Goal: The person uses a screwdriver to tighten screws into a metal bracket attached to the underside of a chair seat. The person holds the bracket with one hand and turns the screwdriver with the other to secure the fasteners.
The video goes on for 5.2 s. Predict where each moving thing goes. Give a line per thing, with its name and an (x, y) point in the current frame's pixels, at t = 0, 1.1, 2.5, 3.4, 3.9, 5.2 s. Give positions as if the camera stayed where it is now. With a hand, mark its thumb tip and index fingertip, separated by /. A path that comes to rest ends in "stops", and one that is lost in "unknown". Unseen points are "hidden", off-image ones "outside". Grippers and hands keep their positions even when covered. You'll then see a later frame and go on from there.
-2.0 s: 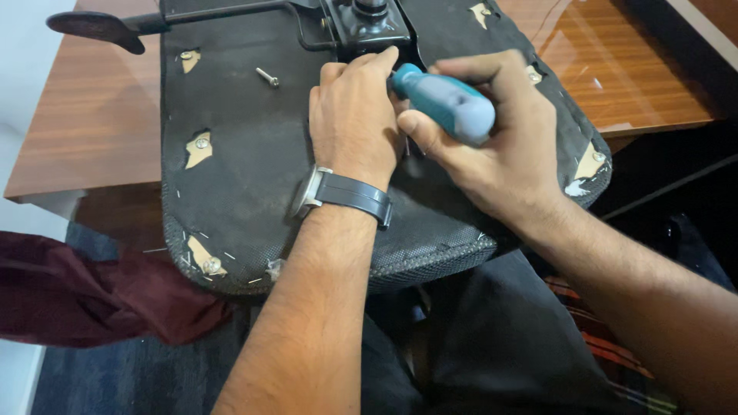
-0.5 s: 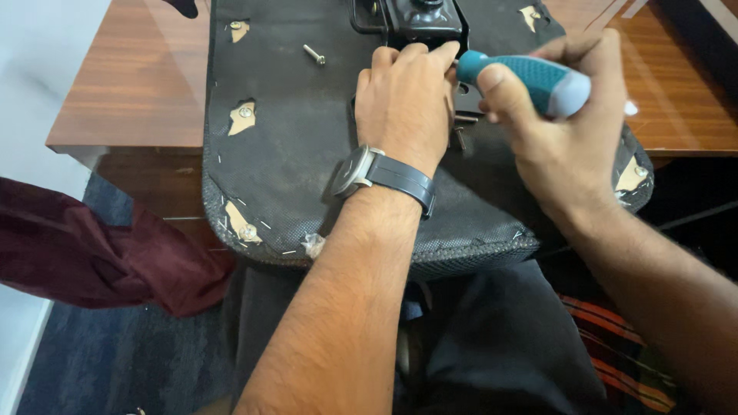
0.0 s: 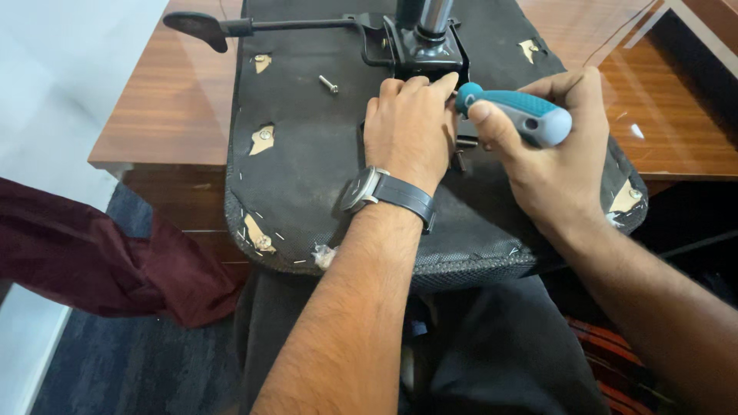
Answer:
right hand: (485, 119)/(531, 98) (479, 120)/(523, 87) (460, 133)/(511, 80) (481, 143)/(507, 93) (476, 138)/(508, 89) (478, 140)/(523, 78)

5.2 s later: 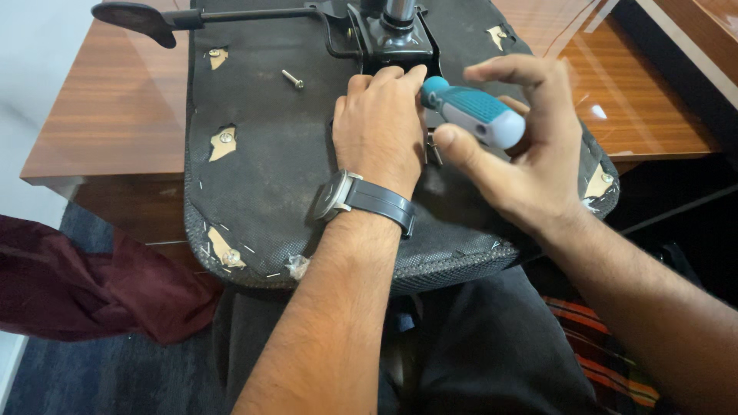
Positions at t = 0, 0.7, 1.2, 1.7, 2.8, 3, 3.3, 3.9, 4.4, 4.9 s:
teal and gray screwdriver: (466, 110) (461, 98) (458, 100) (463, 103) (451, 101) (456, 107) (446, 102) (456, 102) (462, 107) (451, 108)
left hand: (413, 110)/(421, 70) (421, 101)/(417, 63) (420, 103)/(418, 59) (413, 98)/(420, 64) (410, 105)/(419, 70) (412, 97)/(414, 61) (409, 103)/(412, 66) (415, 93)/(409, 60) (416, 95)/(419, 65) (410, 99)/(415, 59)
right hand: (446, 137)/(488, 70) (454, 135)/(481, 78) (457, 137)/(482, 82) (436, 123)/(486, 72) (443, 145)/(461, 81) (431, 130)/(479, 86) (449, 151)/(465, 87) (438, 126)/(474, 78) (434, 133)/(482, 83) (437, 138)/(453, 84)

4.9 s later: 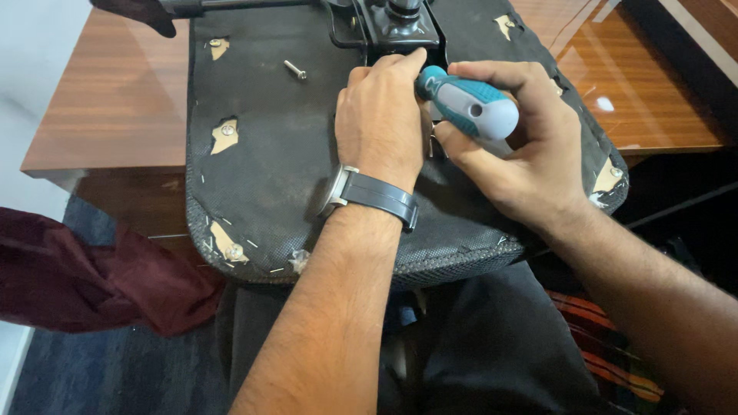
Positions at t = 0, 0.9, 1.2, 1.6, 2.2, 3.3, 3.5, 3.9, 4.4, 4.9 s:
teal and gray screwdriver: (459, 99) (484, 87) (481, 91) (466, 83) (475, 100) (480, 106) (479, 98) (479, 106) (478, 103) (475, 101)
left hand: (416, 91)/(421, 49) (431, 86)/(426, 58) (432, 87)/(419, 64) (426, 84)/(418, 69) (429, 96)/(427, 60) (433, 87)/(427, 60) (423, 97)/(426, 60) (429, 91)/(427, 61) (424, 93)/(427, 61) (420, 87)/(427, 59)
right hand: (444, 131)/(461, 75) (460, 106)/(512, 62) (462, 103)/(512, 68) (459, 122)/(490, 60) (456, 131)/(486, 80) (464, 126)/(511, 85) (463, 143)/(500, 73) (458, 129)/(517, 89) (454, 130)/(510, 71) (453, 128)/(496, 72)

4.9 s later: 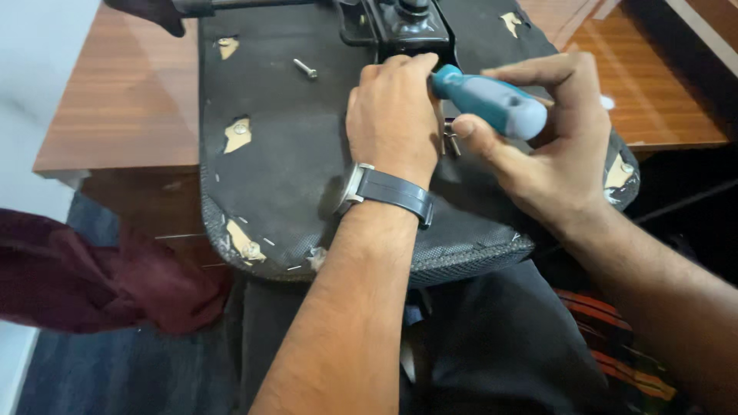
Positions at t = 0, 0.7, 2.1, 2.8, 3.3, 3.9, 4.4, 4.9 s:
teal and gray screwdriver: (481, 98) (463, 110) (422, 65) (424, 56) (450, 31) (434, 58) (459, 46) (422, 39)
left hand: (425, 84)/(431, 56) (430, 91)/(427, 58) (405, 76)/(414, 55) (412, 70)/(415, 59) (432, 91)/(428, 12) (471, 69)/(418, 1) (484, 73)/(413, 15) (446, 52)/(419, 18)
right hand: (459, 126)/(503, 69) (451, 152)/(466, 90) (410, 100)/(408, 34) (416, 92)/(415, 39) (426, 67)/(451, 21) (417, 89)/(423, 31) (445, 67)/(440, 68) (424, 73)/(427, 63)

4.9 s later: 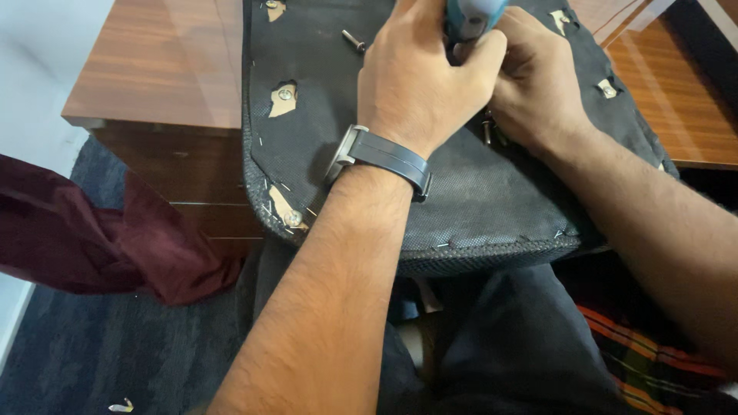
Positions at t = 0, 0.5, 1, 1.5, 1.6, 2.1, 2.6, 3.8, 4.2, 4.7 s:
teal and gray screwdriver: (470, 17) (468, 34) (469, 27) (459, 29) (476, 22) (459, 26) (460, 20) (456, 21) (456, 14) (449, 23)
left hand: (494, 34)/outside (502, 40)/outside (505, 40)/(466, 3) (511, 38)/(468, 5) (504, 48)/(458, 16) (504, 35)/(478, 11) (489, 35)/(459, 0) (485, 36)/(466, 1) (492, 30)/outside (503, 28)/outside
right hand: (465, 56)/(470, 46) (463, 55)/(467, 46) (465, 42)/(469, 48) (465, 51)/(473, 43) (475, 37)/(480, 38) (472, 58)/(467, 35) (472, 50)/(474, 25) (472, 49)/(471, 30) (474, 50)/(474, 28) (478, 52)/(479, 30)

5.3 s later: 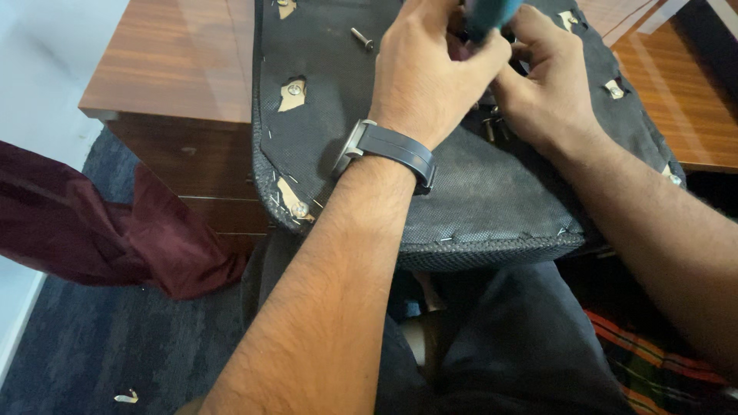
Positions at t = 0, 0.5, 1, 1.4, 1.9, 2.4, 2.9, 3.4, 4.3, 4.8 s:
teal and gray screwdriver: (488, 14) (458, 26) (461, 20) (459, 23) (461, 18) (464, 20) (474, 21) (466, 22) (458, 26) (465, 20)
left hand: (501, 35)/(478, 9) (515, 33)/(473, 9) (513, 31)/(470, 0) (508, 32)/(469, 12) (500, 27)/(469, 5) (512, 22)/outside (500, 30)/outside (506, 31)/(469, 8) (511, 27)/(472, 9) (501, 30)/outside
right hand: (483, 52)/(477, 27) (479, 48)/(487, 28) (485, 46)/(491, 25) (480, 50)/(488, 41) (493, 44)/(488, 37) (478, 44)/(493, 45) (489, 44)/(484, 28) (483, 56)/(483, 44) (487, 51)/(489, 40) (483, 55)/(480, 33)

